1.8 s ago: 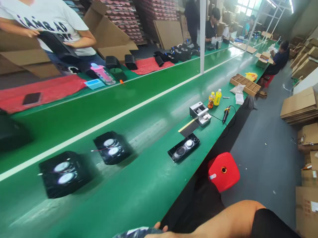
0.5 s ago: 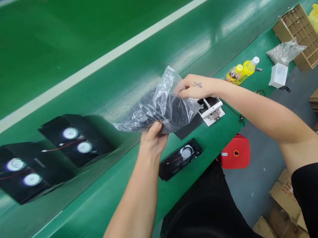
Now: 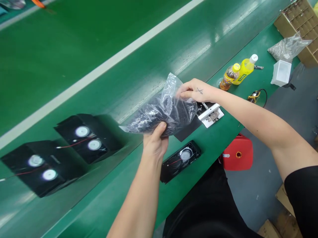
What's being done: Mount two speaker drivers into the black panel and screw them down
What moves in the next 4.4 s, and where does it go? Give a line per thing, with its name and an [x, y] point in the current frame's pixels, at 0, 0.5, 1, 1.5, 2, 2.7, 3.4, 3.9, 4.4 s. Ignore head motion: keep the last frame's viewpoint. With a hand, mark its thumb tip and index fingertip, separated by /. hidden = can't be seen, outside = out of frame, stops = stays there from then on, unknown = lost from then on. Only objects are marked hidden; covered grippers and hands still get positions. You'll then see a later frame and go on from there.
clear plastic bag of black screws: [162, 112] [164, 113] [164, 113] [166, 113] [165, 117] [165, 116] [164, 113] [137, 147] [146, 235]
left hand: [167, 121]/[160, 115] [169, 122]/[162, 117] [170, 122]/[162, 118] [171, 122]/[163, 119] [173, 124]/[164, 121] [169, 124]/[164, 119] [151, 123]/[166, 113] unknown
right hand: [180, 96]/[176, 98] [181, 97]/[177, 99] [184, 96]/[178, 98] [185, 96]/[179, 99] [184, 98]/[178, 100] [180, 97]/[178, 103] [170, 97]/[171, 104] [125, 129]/[138, 134] outside

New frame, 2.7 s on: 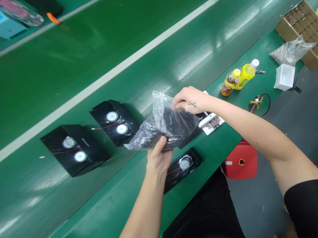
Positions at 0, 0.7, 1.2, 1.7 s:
clear plastic bag of black screws: [164, 126] [162, 122] [129, 164] outside
left hand: [167, 135]/[163, 128] [149, 134]/[166, 122] unknown
right hand: [179, 106]/[177, 112] [169, 106]/[170, 113] [118, 144]/[131, 150] outside

